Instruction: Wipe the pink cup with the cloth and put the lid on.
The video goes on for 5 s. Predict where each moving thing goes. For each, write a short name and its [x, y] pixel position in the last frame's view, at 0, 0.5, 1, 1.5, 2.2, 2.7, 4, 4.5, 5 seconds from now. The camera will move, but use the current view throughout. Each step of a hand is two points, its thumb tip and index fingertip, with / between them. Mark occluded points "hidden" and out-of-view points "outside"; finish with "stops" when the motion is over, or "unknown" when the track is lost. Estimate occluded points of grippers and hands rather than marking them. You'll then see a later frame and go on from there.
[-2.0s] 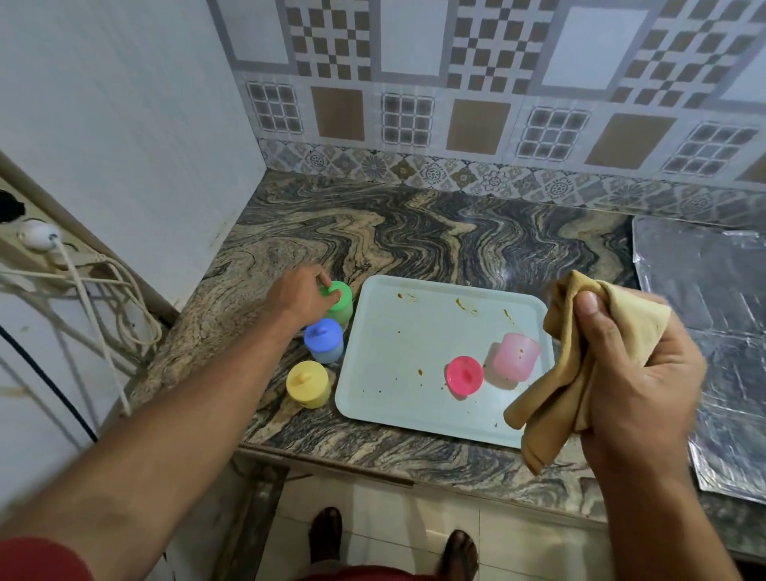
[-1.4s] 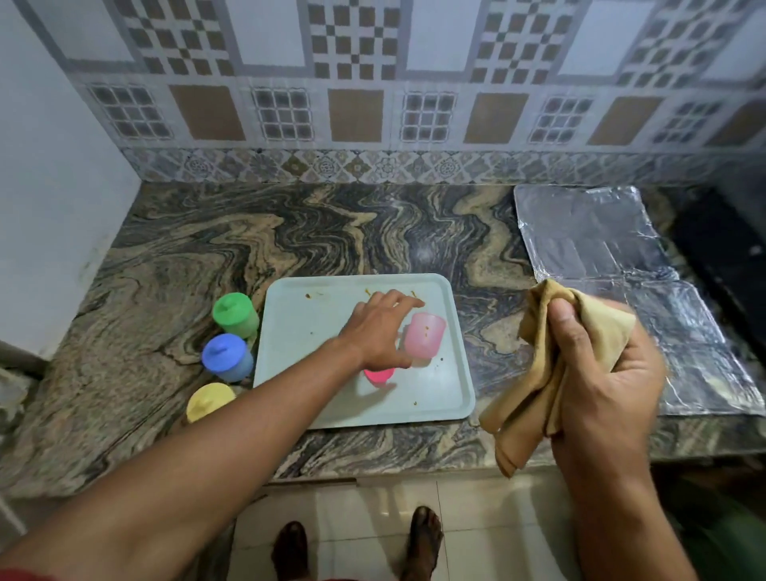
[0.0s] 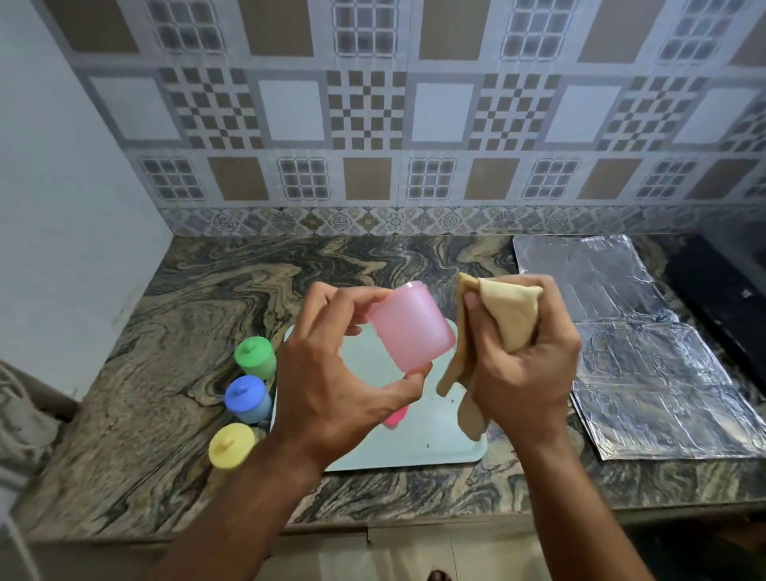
tan cloth: [491, 335] [481, 342] [489, 324] [475, 331] [471, 328] [467, 285] [467, 310] [465, 316] [473, 315]
translucent pink cup: [412, 326] [402, 308] [372, 278] [380, 283] [374, 266] [392, 284] [374, 277] [388, 280] [375, 275]
left hand: [421, 374]/[388, 300] [428, 350]/[385, 272] [397, 333]/[329, 267] [398, 328]/[341, 255] [399, 327]/[331, 250] [412, 337]/[348, 259] [392, 337]/[333, 269] [403, 331]/[356, 256] [400, 335]/[338, 264]
right hand: [473, 292]/[494, 297] [451, 316]/[473, 312] [465, 291]/[486, 291] [439, 305]/[470, 298] [442, 293]/[468, 292] [433, 251]/[457, 253] [449, 267]/[463, 277] [436, 286]/[458, 288] [450, 281]/[468, 285]

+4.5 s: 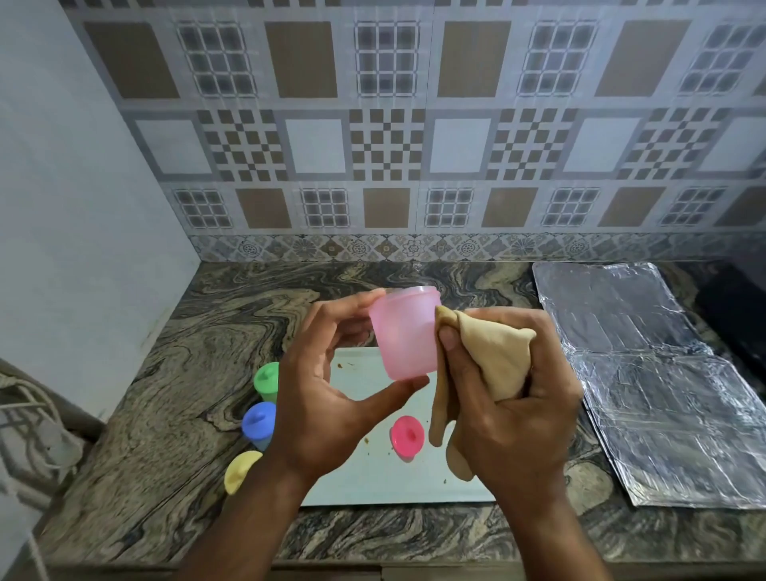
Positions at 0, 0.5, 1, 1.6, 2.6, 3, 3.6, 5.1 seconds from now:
tan cloth: [482, 359] [491, 358] [480, 365] [476, 368] [471, 376] [490, 385] [538, 398] [475, 382]
translucent pink cup: [406, 332] [389, 331] [401, 360] [356, 332] [273, 334] [282, 342] [291, 355] [291, 355]
bright pink lid: [407, 435] [407, 435] [407, 435] [407, 435] [407, 435] [407, 435] [409, 435] [434, 424]
left hand: [420, 370]/[375, 294] [417, 374]/[357, 302] [409, 348]/[380, 313] [344, 318]/[380, 301] [289, 350]/[278, 322] [293, 362]/[283, 330] [418, 452]/[409, 438] [428, 417]/[425, 415]
right hand: [453, 329]/[475, 331] [467, 323]/[486, 327] [442, 337]/[469, 339] [453, 331]/[467, 339] [445, 344]/[466, 348] [467, 358]/[485, 355] [511, 367]/[528, 367] [437, 374]/[454, 365]

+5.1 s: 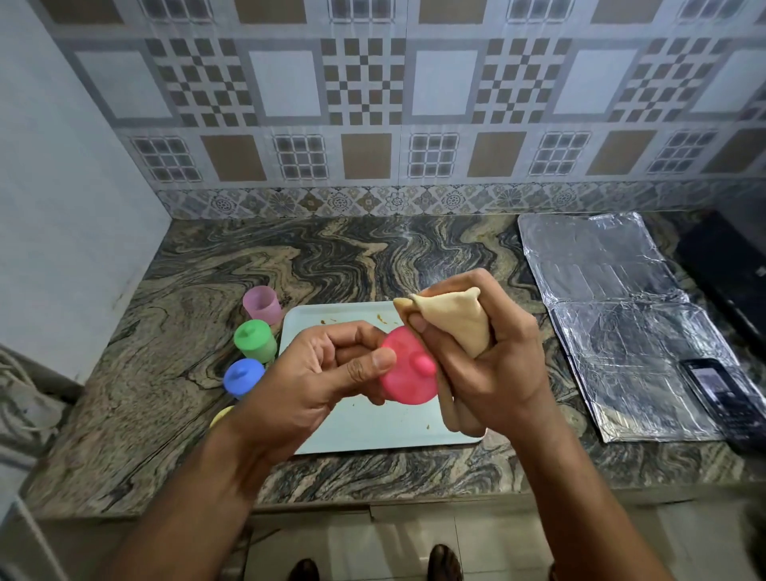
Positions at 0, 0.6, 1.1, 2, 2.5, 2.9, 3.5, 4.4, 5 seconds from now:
tan cloth: [452, 323] [470, 312] [474, 317] [472, 318] [471, 338] [489, 317] [469, 315] [443, 336] [438, 345]
bright pink lid: [409, 365] [412, 313] [409, 307] [415, 329] [433, 301] [420, 312] [407, 333] [392, 306] [248, 279]
left hand: [402, 356]/[401, 358] [459, 375]/[421, 324] [419, 335]/[413, 306] [413, 344]/[422, 317] [452, 341]/[432, 313] [421, 326]/[428, 302] [401, 334]/[417, 328] [388, 317]/[367, 312] [242, 283]/[235, 278]
right hand: [414, 317]/[431, 307] [460, 279]/[463, 281] [451, 286]/[472, 288] [448, 283]/[449, 283] [485, 285]/[476, 281] [453, 296]/[474, 285] [453, 267]/[460, 277] [418, 309]/[431, 295] [419, 317]/[429, 310]

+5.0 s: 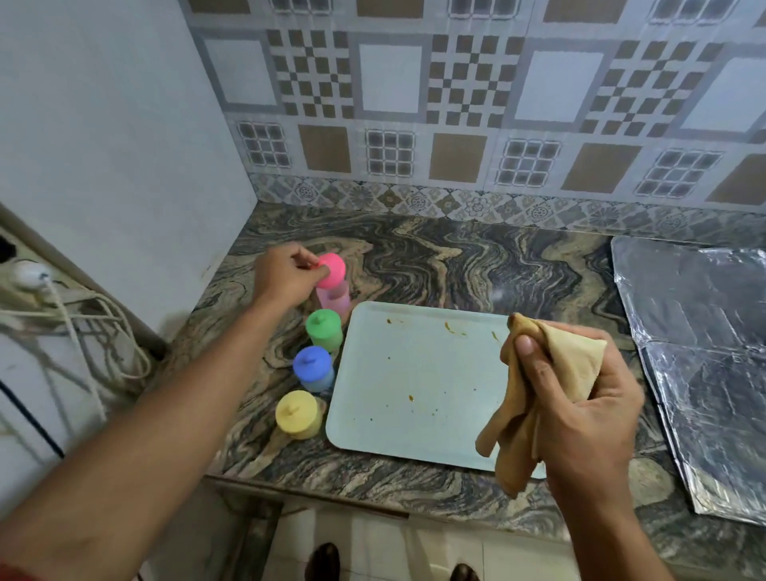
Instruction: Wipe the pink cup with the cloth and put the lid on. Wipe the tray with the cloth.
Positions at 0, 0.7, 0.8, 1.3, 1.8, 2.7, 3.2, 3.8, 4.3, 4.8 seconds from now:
tan cloth: [545, 377] [533, 380] [529, 378] [518, 394] [417, 373] [362, 343] [442, 323] [426, 431] [431, 327] [489, 335]
bright pink lid: [329, 270] [336, 287] stops
left hand: [324, 273]/[318, 267] [334, 287]/[328, 281] [334, 287]/[328, 281] [339, 288]/[330, 280] [356, 420]/[359, 414] [379, 454]/[375, 446] [381, 452]/[375, 447] [429, 469]/[427, 458] [428, 463]/[437, 449] [431, 464]/[438, 452]
right hand: [526, 343]/[535, 337] [511, 352]/[521, 342] [509, 351]/[520, 340] [517, 350]/[518, 348] [417, 348]/[412, 334] [377, 351]/[361, 342] [448, 334]/[438, 317] [434, 448]/[425, 429] [440, 337]/[428, 326] [488, 342]/[484, 327]

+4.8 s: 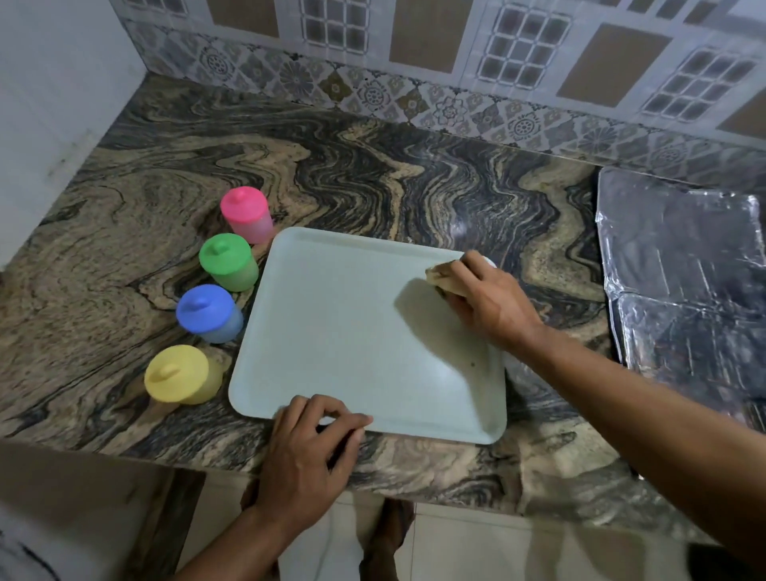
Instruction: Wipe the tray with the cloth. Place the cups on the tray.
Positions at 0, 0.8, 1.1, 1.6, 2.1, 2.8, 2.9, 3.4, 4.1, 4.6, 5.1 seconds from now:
tan cloth: [445, 279] [428, 259] [452, 258] [518, 308] [471, 272] [524, 323] [543, 342] [550, 361] [560, 387] stops
blue cup with lid: [209, 313] [209, 313] [209, 313] [209, 313] [209, 313] [209, 313] [209, 313] [209, 313] [207, 314] [344, 287] [491, 288]
yellow cup with lid: [183, 374] [183, 374] [183, 374] [183, 374] [183, 374] [183, 374] [183, 374] [183, 374] [182, 376] [246, 330] [409, 267]
left hand: [360, 434]/[369, 420] [380, 432]/[387, 417] [380, 432]/[385, 416] [381, 431]/[385, 417] [379, 435]/[387, 419] [382, 432]/[387, 414] [382, 433]/[386, 412] [373, 420]/[371, 385] [206, 400]/[169, 355] [265, 357]/[234, 304] [414, 291]/[407, 241]
right hand: [444, 288]/[440, 269] [437, 273]/[427, 259] [459, 267]/[455, 256] [512, 312]/[519, 295] [477, 271]/[479, 273] [516, 331]/[535, 320] [538, 351]/[558, 344] [504, 350]/[525, 332] [211, 349]/[214, 298] [341, 315]/[353, 272] [482, 310]/[503, 279]

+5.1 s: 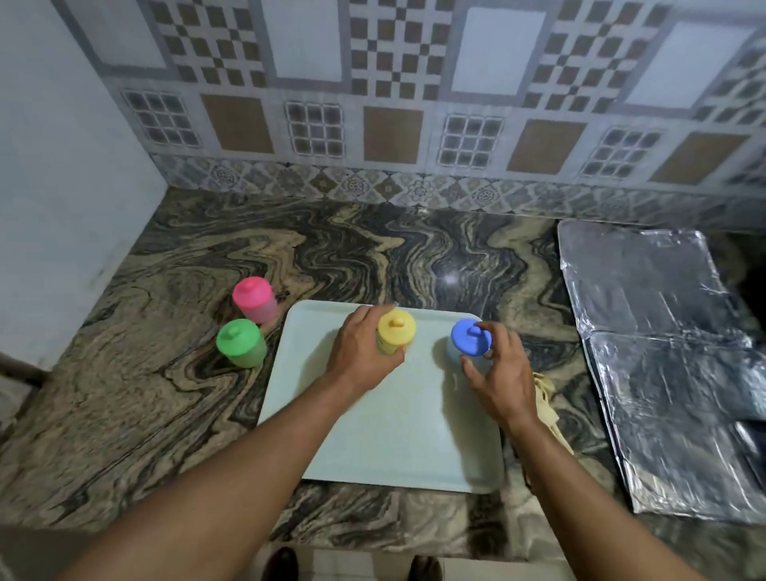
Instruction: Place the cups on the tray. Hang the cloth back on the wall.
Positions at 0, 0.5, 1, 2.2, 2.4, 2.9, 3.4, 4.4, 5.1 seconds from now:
translucent pink cup: [259, 307] [259, 307] hidden [352, 335] stops
bright pink lid: [253, 292] [253, 292] [253, 292] [352, 319] stops
green cup with lid: [242, 343] [242, 343] hidden [304, 316] stops
yellow cup with lid: [395, 331] [411, 330] hidden [413, 330] stops
pale green tray: [385, 393] [385, 393] [385, 393] [385, 393] [385, 393] [385, 393] [380, 395] [387, 281] [387, 264]
left hand: [401, 352]/[392, 309] [420, 350]/[409, 305] [296, 326]/[278, 293] [313, 335]/[302, 298] [315, 336]/[302, 293] [283, 385]/[268, 342] [272, 401]/[271, 380] [297, 286]/[296, 278] [309, 262]/[294, 255]
right hand: [464, 362]/[478, 333] [462, 355]/[482, 323] [362, 304]/[375, 271] [350, 340]/[358, 308] [351, 343]/[357, 301] [460, 388]/[468, 384] [492, 418]/[495, 402] [480, 301]/[479, 294] [475, 281]/[485, 280]

